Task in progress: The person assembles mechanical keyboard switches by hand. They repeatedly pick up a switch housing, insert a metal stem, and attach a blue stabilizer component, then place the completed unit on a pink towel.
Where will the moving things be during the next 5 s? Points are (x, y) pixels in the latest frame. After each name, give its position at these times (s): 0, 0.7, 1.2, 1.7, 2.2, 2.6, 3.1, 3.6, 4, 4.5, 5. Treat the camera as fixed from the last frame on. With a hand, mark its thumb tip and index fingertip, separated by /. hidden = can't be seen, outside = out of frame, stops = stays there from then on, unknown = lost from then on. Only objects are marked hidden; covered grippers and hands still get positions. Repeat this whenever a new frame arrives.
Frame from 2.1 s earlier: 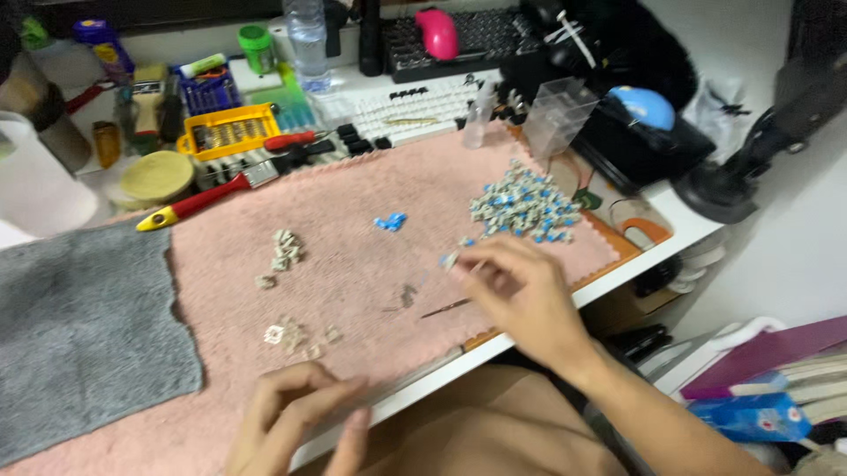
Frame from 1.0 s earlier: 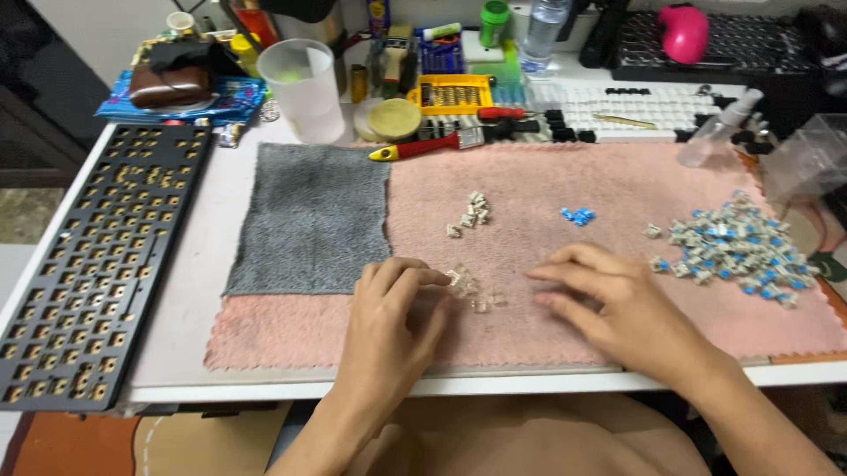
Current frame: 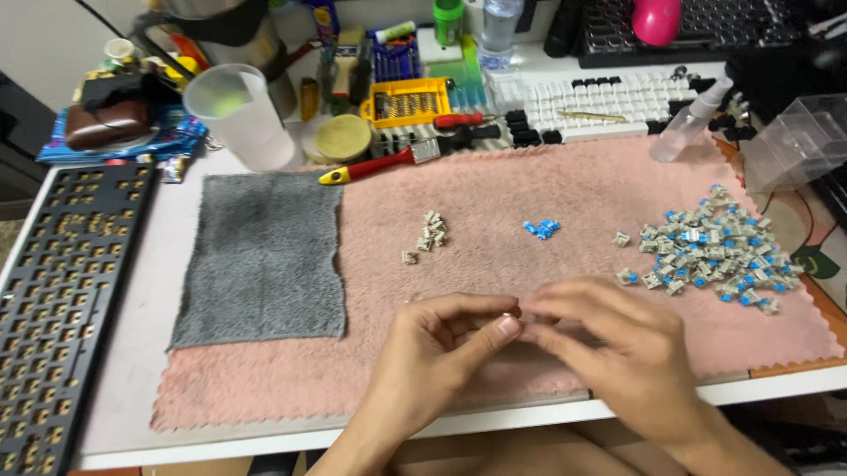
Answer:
clear switch top housing: (511, 317) (495, 301) (479, 275) (470, 277) (478, 292) (462, 317) (475, 329) (517, 301) (524, 276) (539, 283) (531, 290)
blue switch stem: hidden (536, 232) (538, 252) (487, 284) (476, 296) (462, 317) (475, 329) (516, 301) (523, 276) (537, 283) (530, 290)
left hand: (515, 331)/(520, 307) (502, 316)/(498, 289) (488, 290)/(488, 271) (473, 293)/(466, 263) (481, 316)/(475, 290) (457, 335)/(464, 308) (468, 348)/(476, 321) (517, 317)/(517, 298) (533, 289)/(522, 269) (547, 297)/(534, 277) (541, 303)/(529, 285)
right hand: (526, 332)/(529, 312) (546, 243)/(535, 223) (545, 263)/(533, 250) (504, 298)/(514, 301) (548, 334)/(513, 305) (578, 279)/(558, 275) (554, 310)/(537, 302) (551, 312)/(548, 310) (560, 302)/(566, 305) (563, 307)/(558, 305) (579, 333)/(554, 314)

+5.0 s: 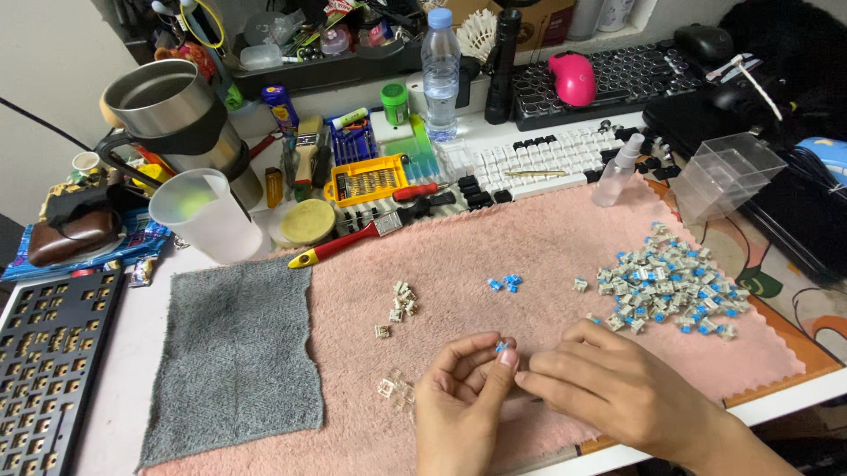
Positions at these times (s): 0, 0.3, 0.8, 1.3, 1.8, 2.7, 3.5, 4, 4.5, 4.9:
clear switch top housing: (502, 348) (491, 347) (486, 353) (501, 370) (462, 383) (420, 392) (440, 421) (446, 422) stops
blue switch stem: (500, 348) (490, 347) (483, 355) (498, 371) (460, 382) (420, 391) (436, 424) (442, 425) stops
small metal spring: hidden (514, 367) (527, 343) (512, 364) (472, 382) (431, 390) (449, 416) (460, 411) stops
white switch bottom housing: hidden hidden hidden hidden hidden (469, 354) (473, 399) (476, 402) (467, 408) (466, 405)
left hand: (512, 360)/(499, 342) (502, 360)/(486, 339) (493, 362)/(488, 344) (508, 382)/(503, 359) (466, 401)/(458, 376) (425, 406)/(421, 384) (449, 438)/(410, 390) (455, 439)/(417, 392) (455, 438)/(417, 397) (459, 440)/(428, 406)
right hand: (546, 391)/(520, 375) (525, 370)/(533, 367) (537, 347)/(539, 347) (525, 371)/(525, 365) (483, 345)/(470, 336) (470, 371)/(465, 352) (487, 417)/(477, 388) (487, 418)/(477, 392) (477, 426)/(472, 410) (477, 423)/(468, 405)

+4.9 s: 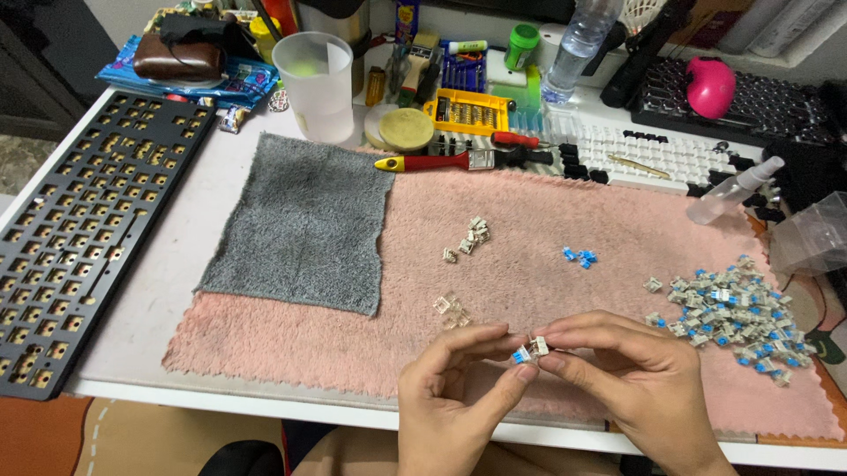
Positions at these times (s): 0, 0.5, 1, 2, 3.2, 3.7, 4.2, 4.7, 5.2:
clear switch top housing: (523, 354) (523, 352) (524, 354) (560, 403) (634, 464) outside outside outside outside
blue switch stem: (517, 357) (518, 354) (520, 356) (554, 401) (628, 462) outside outside outside outside
white switch bottom housing: (540, 346) (542, 344) (541, 350) (579, 413) (644, 466) outside outside outside outside
left hand: (530, 373)/(506, 333) (528, 367)/(508, 337) (534, 370)/(512, 335) (568, 423)/(556, 348) outside/(626, 450) outside outside/(621, 464) outside/(635, 439) outside/(630, 426)
right hand: (546, 365)/(543, 346) (548, 362)/(544, 344) (543, 370)/(545, 350) (590, 419)/(576, 395) (645, 473)/(644, 446) outside outside outside outside

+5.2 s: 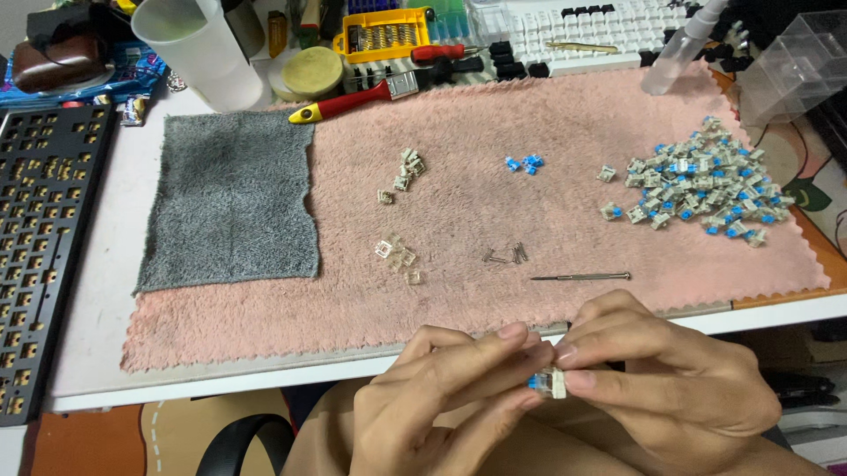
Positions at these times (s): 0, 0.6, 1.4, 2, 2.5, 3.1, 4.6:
clear switch top housing: (544, 382) (540, 377) (540, 355) (568, 299) (579, 271) hidden hidden
blue switch stem: (535, 382) (534, 377) (533, 353) (561, 296) (571, 270) hidden hidden
white switch bottom housing: (559, 383) (550, 377) (550, 356) (576, 301) (588, 273) hidden hidden
left hand: (542, 397)/(517, 328) (537, 381)/(513, 315) (551, 365)/(520, 269) (580, 372)/(547, 297) (577, 371)/(545, 289) (362, 294)/(366, 262) (503, 283)/(487, 295)
right hand: (578, 402)/(574, 382) (582, 395)/(563, 375) (533, 384)/(553, 342) (587, 309)/(582, 288) (597, 279)/(599, 267) (594, 229)/(589, 207) (521, 275)/(510, 265)

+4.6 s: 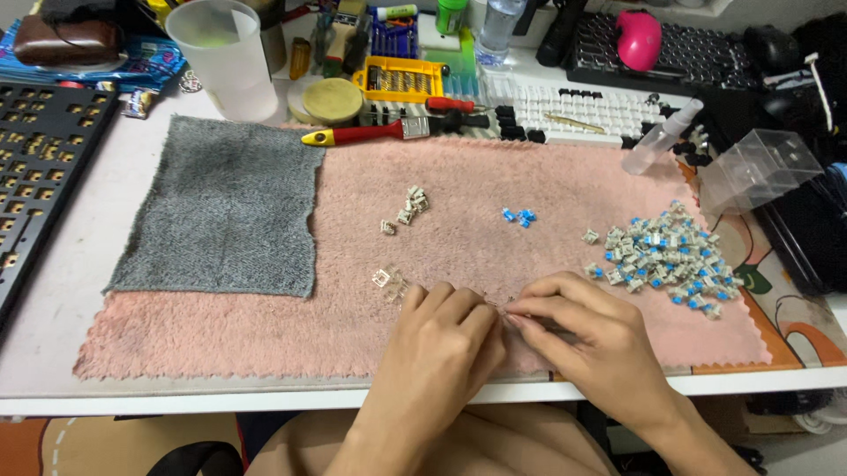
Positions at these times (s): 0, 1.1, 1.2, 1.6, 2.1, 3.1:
tangled metal springs: (504, 311) (505, 303) (506, 303) (519, 325) (517, 314) (520, 322)
left hand: (498, 326)/(482, 336) (466, 316)/(462, 314) (480, 324)/(472, 319) (513, 336)/(514, 327) (523, 331)/(518, 313) (504, 319)/(506, 342)
right hand: (517, 320)/(507, 310) (517, 300)/(510, 296) (518, 306)/(512, 298) (526, 327)/(529, 336) (533, 317)/(530, 316) (541, 318)/(533, 317)

